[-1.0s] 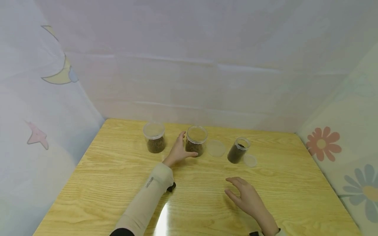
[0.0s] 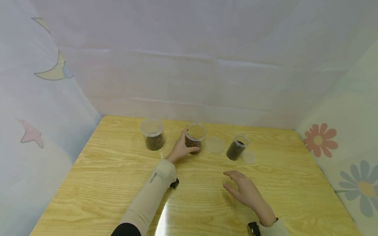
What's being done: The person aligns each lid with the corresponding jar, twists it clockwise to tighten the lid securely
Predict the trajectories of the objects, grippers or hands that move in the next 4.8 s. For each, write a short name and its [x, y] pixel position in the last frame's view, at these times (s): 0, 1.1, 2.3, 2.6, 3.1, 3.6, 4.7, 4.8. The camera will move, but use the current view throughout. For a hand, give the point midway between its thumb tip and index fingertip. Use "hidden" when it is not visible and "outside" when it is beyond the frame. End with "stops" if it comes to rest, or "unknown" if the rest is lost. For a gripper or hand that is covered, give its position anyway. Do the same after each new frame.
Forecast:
right hand: [228, 180] [216, 157] [212, 144] [211, 143] [210, 144] [211, 143] stops

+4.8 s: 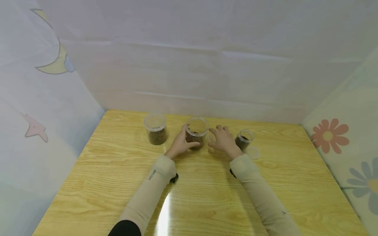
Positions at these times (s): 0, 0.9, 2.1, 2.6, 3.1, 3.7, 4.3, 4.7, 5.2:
wide clear jar of coffee beans: [197, 133] [196, 138] [197, 149] [195, 154] [195, 159] [194, 164] [195, 167] [196, 168] [198, 170]
large clear plastic lid: [216, 139] [217, 144] [220, 155] [220, 162] [221, 167] [220, 172] [221, 174] [226, 174] [228, 173]
left hand: [198, 133] [198, 138] [199, 150] [198, 155] [197, 160] [197, 165] [198, 170] stops
right hand: [213, 137] [214, 143] [216, 153] [217, 160] [217, 165] [216, 170] [217, 173] [222, 173] [224, 173]

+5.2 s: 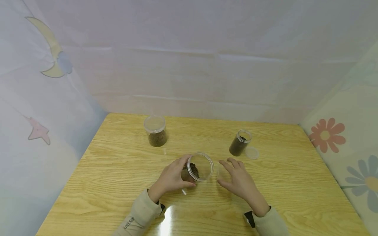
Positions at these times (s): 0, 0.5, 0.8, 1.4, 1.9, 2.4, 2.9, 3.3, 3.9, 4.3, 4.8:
large clear plastic lid: [226, 172] [229, 170] [230, 169] [227, 168] [221, 167] [216, 166] [210, 166] stops
right hand: [223, 172] [225, 169] [227, 167] [224, 165] [217, 165] [212, 164] [206, 165] stops

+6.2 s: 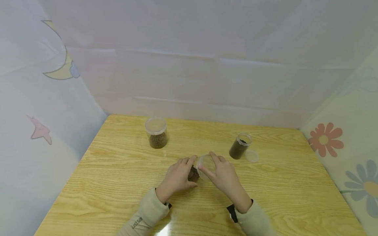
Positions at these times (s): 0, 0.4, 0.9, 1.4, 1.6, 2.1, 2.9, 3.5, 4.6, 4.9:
right hand: [209, 160] [208, 167] [208, 170] [207, 169] [207, 167] [207, 164] [208, 161] [211, 163] [208, 169] [208, 169]

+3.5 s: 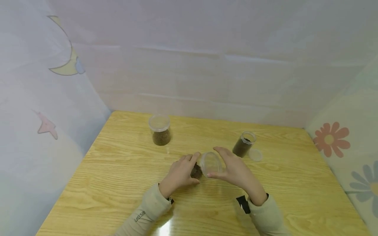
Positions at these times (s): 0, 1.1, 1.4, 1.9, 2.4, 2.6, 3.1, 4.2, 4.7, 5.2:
right hand: [214, 161] [212, 167] [212, 167] [211, 165] [212, 162] [212, 161] [215, 161] [210, 171] [210, 169] [210, 167]

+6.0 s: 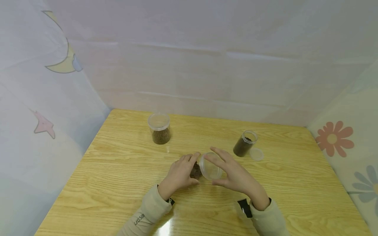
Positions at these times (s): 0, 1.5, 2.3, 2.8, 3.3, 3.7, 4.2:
right hand: [212, 171] [212, 166] [212, 171] [211, 169] [211, 165] [211, 163] [211, 167]

